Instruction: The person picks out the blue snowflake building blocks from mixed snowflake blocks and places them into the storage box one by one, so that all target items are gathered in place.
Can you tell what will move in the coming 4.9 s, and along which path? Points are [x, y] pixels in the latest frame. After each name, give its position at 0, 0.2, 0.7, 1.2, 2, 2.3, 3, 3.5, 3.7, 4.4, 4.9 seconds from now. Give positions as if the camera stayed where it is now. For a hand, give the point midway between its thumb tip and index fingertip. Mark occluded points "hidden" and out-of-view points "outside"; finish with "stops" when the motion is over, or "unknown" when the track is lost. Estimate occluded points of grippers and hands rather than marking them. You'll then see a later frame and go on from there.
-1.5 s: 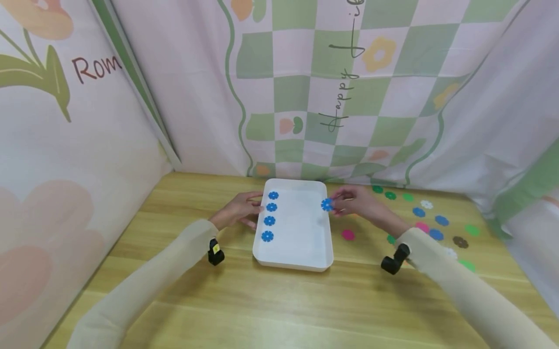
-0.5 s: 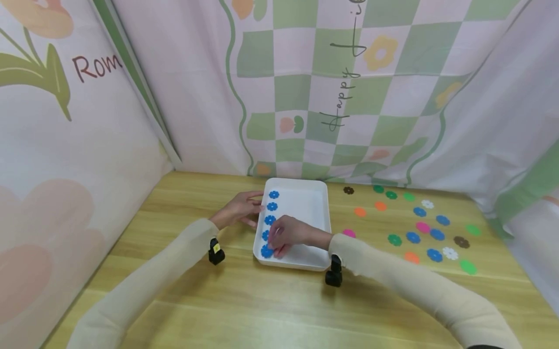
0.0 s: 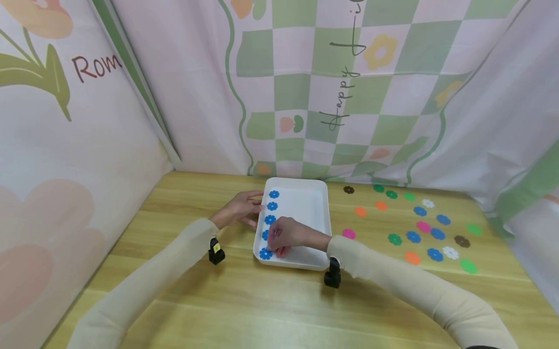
blue snowflake block: [420, 211] [420, 211] [420, 211] [420, 211] [420, 211] [420, 211] [417, 210] [417, 210] [417, 210] [416, 211] [400, 202]
right hand: [280, 245] [283, 241] [297, 229] [345, 206] [409, 196] [424, 198] [429, 209] [430, 210] [430, 210] [431, 209] [416, 199]

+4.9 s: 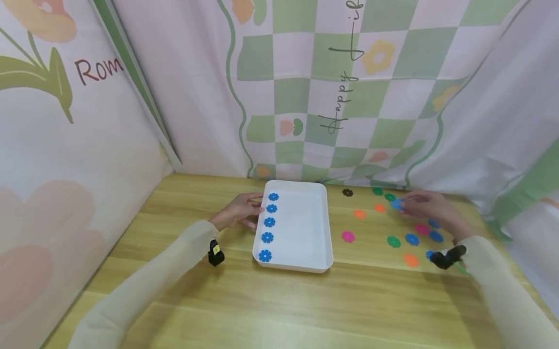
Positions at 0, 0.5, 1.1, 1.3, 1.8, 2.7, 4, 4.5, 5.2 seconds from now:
blue snowflake block: [398, 205] [364, 199] [320, 192] [307, 193] [288, 199] stops
right hand: [414, 202] [379, 196] [336, 190] [323, 190] [302, 196] [309, 190] [421, 235] stops

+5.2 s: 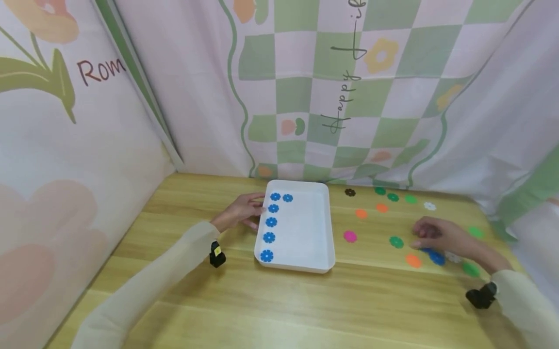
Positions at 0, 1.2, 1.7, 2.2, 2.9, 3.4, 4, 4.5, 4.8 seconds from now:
blue snowflake block: hidden [313, 205] [289, 209] stops
blue snowflake block: [439, 223] [439, 223] [439, 223] [439, 223] [439, 223] [439, 223] [438, 221] [433, 218] [410, 208]
right hand: [425, 237] [329, 203] [305, 205] [305, 207] [412, 190] [449, 216] [449, 221] [442, 214] [421, 203]

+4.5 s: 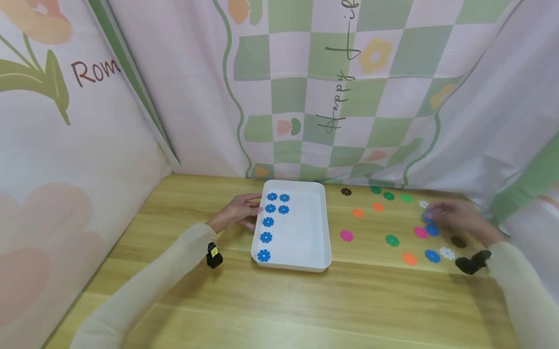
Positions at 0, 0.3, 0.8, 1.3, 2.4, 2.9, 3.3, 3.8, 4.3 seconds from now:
blue snowflake block: [428, 216] [405, 207] [326, 207] [286, 222] stops
blue snowflake block: [432, 230] [432, 230] [432, 230] [432, 230] [432, 230] [432, 230] [432, 230] [431, 228] [417, 210]
right hand: [437, 212] [416, 202] [340, 204] [300, 218] [359, 193] [429, 211] [441, 227] [443, 229] [427, 209]

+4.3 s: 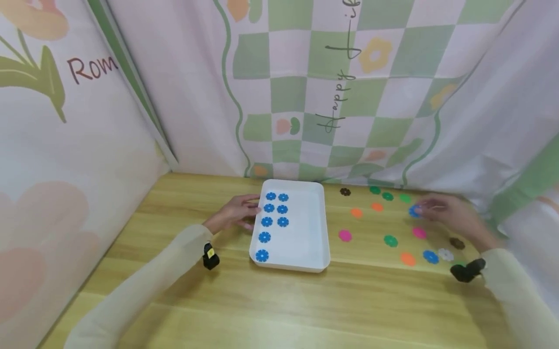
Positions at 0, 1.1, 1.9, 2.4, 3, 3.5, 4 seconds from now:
blue snowflake block: [416, 210] [284, 235] stops
blue snowflake block: [431, 257] [431, 257] [431, 257] [431, 257] [431, 257] [429, 249] [333, 223]
right hand: [426, 209] [297, 231] [310, 219] [406, 225] [442, 253] [437, 249] [348, 222]

